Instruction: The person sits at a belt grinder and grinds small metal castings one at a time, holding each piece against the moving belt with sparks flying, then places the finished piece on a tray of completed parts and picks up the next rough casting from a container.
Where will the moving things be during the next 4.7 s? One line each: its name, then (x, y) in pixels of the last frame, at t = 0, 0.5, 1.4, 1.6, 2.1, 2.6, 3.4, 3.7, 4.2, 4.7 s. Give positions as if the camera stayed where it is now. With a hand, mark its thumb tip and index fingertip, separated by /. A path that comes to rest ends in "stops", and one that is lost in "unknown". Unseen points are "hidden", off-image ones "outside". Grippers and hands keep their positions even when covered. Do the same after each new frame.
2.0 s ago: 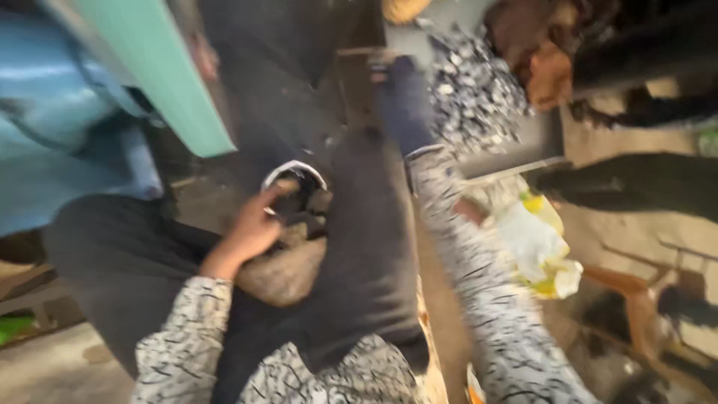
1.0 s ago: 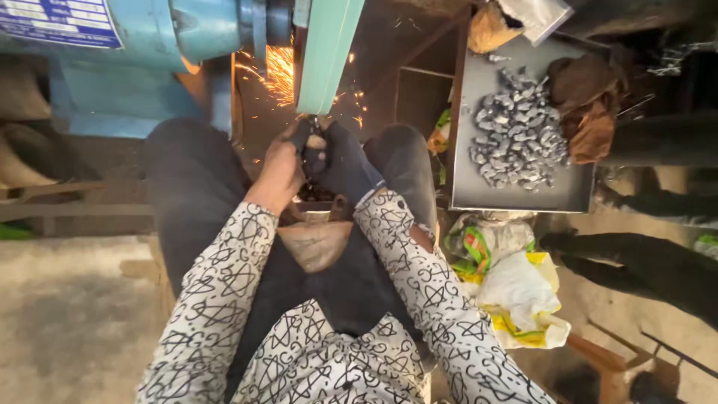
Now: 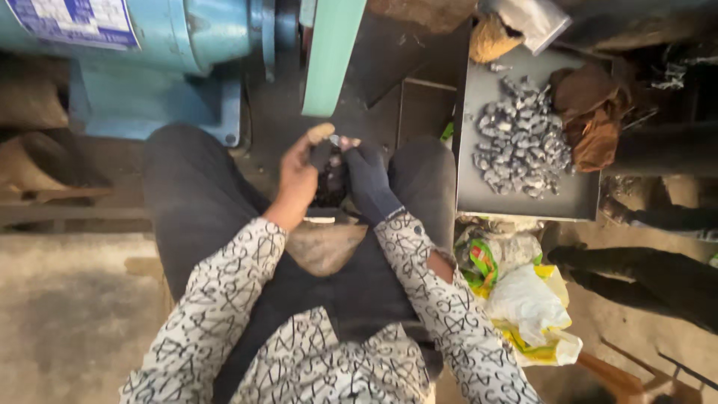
small metal casting: (335, 140) (325, 120) (327, 134) hidden hidden hidden hidden hidden hidden hidden
small metal casting: hidden hidden hidden hidden (346, 144) (316, 127) (322, 131) (337, 130) (317, 146) (333, 121)
left hand: (331, 145)/(334, 126) (313, 132)/(322, 124) (319, 159)/(325, 134) (320, 200)/(333, 158) (315, 160)/(321, 137) (309, 139)/(321, 131) (308, 143)/(310, 125) (324, 146)/(330, 128) (310, 137)/(319, 135) (322, 140)/(331, 124)
right hand: (345, 137)/(335, 143) (336, 120)/(334, 123) (340, 153)/(343, 140) (455, 113)/(471, 90) (355, 143)/(360, 133) (319, 152)/(311, 151) (326, 134)/(322, 141) (344, 131)/(334, 140) (325, 154)/(323, 154) (345, 119)/(338, 123)

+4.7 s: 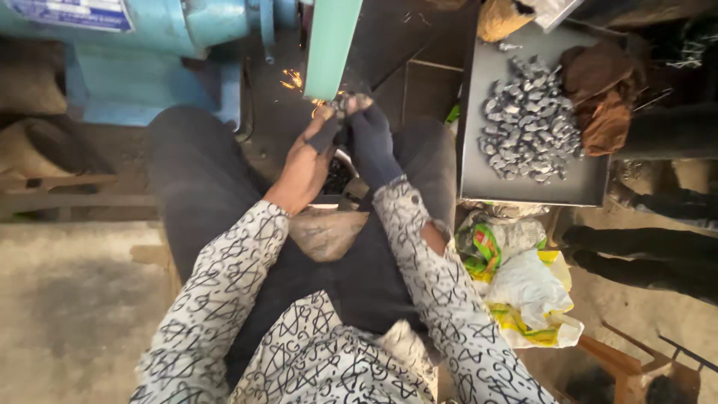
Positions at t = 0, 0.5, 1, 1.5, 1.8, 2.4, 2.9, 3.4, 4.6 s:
small metal casting: (339, 104) (319, 109) hidden hidden hidden hidden hidden hidden hidden
small metal casting: hidden hidden hidden (331, 135) (291, 140) (320, 120) (317, 113) (334, 104) (326, 124)
left hand: (328, 125)/(337, 108) (314, 128)/(324, 109) (327, 203)/(342, 174) (315, 141)/(325, 134) (302, 153)/(307, 128) (309, 121)/(322, 117) (312, 121)/(321, 111) (327, 125)/(336, 115) (320, 156)/(329, 115)
right hand: (351, 102)/(344, 107) (325, 125)/(324, 126) (484, 117)/(486, 100) (335, 150)/(344, 123) (327, 146)/(323, 147) (326, 125)/(318, 142) (325, 124)/(317, 129) (339, 109)/(333, 111) (335, 140)/(332, 136)

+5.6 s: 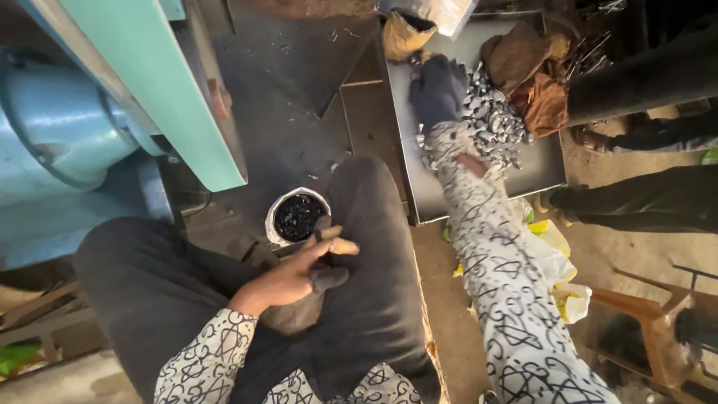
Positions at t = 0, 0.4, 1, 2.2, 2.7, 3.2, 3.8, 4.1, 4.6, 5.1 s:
small metal casting: hidden (290, 168) (248, 179) (262, 207) (257, 176) (256, 176) hidden hidden hidden hidden
small metal casting: (422, 139) (422, 139) (422, 139) (422, 139) (422, 139) (422, 139) (336, 165) (287, 180) (244, 180) (247, 186)
left hand: (342, 277)/(355, 252) (269, 206)/(276, 188) (237, 195)/(247, 182) (248, 199)/(256, 190) (245, 196)/(255, 182) (247, 191)/(255, 179) (290, 264)/(303, 230) (268, 237)/(264, 191) (227, 198)/(243, 192) (240, 214)/(241, 198)
right hand: (416, 78)/(428, 72) (310, 174)/(308, 175) (257, 186)/(251, 195) (267, 206)/(269, 203) (274, 169)/(270, 169) (262, 195)/(259, 197) (409, 136)/(411, 127) (306, 186)/(299, 180) (253, 202)/(248, 211) (257, 203)/(258, 197)

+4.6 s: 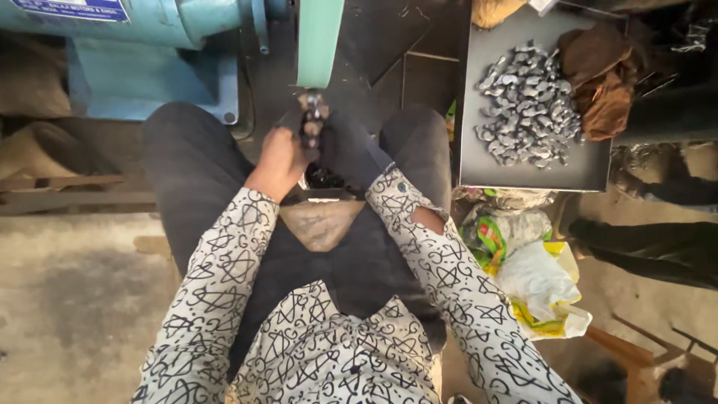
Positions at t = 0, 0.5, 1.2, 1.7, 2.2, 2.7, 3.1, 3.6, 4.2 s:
small metal casting: (313, 101) (311, 105) (331, 103) (326, 93) (314, 97) hidden hidden hidden hidden
small metal casting: hidden hidden hidden hidden hidden hidden (473, 71) (315, 140) (311, 97)
left hand: (299, 106)/(314, 106) (308, 123)/(312, 110) (325, 119)/(327, 100) (315, 109)/(323, 97) (314, 107)/(322, 103) (320, 166)/(338, 124) (343, 167)/(367, 139) (302, 128)/(304, 113) (303, 106)/(314, 96)
right hand: (320, 119)/(313, 125) (322, 122)/(323, 118) (337, 107)/(331, 111) (334, 90)/(329, 93) (319, 114)/(312, 122) (427, 88)/(432, 65) (480, 74)/(485, 69) (318, 140)/(318, 148) (320, 96)/(311, 102)

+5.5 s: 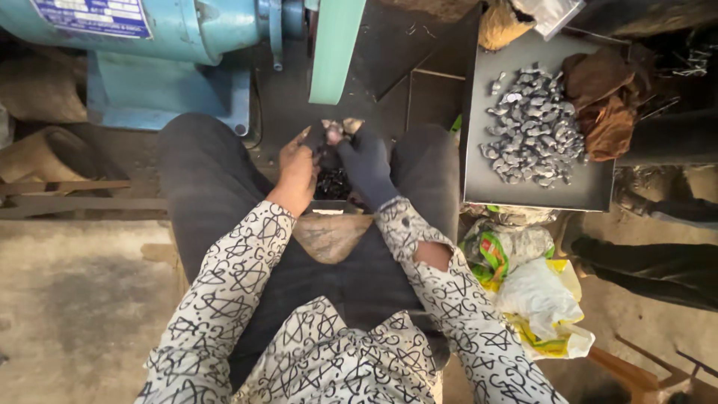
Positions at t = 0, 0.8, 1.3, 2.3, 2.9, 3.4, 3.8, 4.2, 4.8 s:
small metal casting: (333, 131) (321, 112) hidden hidden hidden hidden hidden hidden hidden
small metal casting: hidden hidden hidden (324, 115) (314, 156) (349, 116) (329, 133) (341, 120) (328, 119)
left hand: (317, 129)/(326, 121) (321, 124)/(329, 114) (360, 220)/(389, 191) (317, 125)/(329, 120) (308, 138)/(316, 132) (337, 136)/(342, 114) (314, 124)/(324, 122) (329, 135)/(337, 117) (328, 143)/(331, 121)
right hand: (336, 132)/(340, 124) (326, 130)/(320, 137) (494, 81)/(509, 71) (334, 117)/(327, 124) (325, 149)/(322, 144) (357, 113)/(349, 118) (328, 139)/(334, 130) (353, 121)/(346, 122) (333, 142)/(338, 137)

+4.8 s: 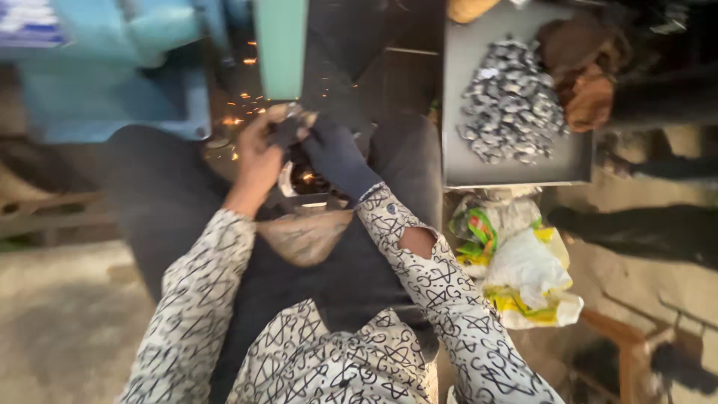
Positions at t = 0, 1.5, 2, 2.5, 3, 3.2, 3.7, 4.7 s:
small metal casting: hidden (290, 106) (287, 145) (307, 103) (295, 125) (305, 101) (294, 107) hidden
left hand: (296, 138)/(296, 114) (276, 112)/(291, 112) (279, 131)/(285, 124) (299, 124)/(307, 105) (278, 126)/(283, 118) (292, 121)/(300, 108) (288, 118)/(296, 107) (332, 171)/(340, 153)
right hand: (302, 136)/(307, 130) (297, 104)/(290, 114) (295, 144)/(296, 125) (317, 100)/(311, 102) (296, 131)/(299, 122) (316, 96)/(310, 101) (299, 124)/(298, 132) (461, 81)/(477, 61)

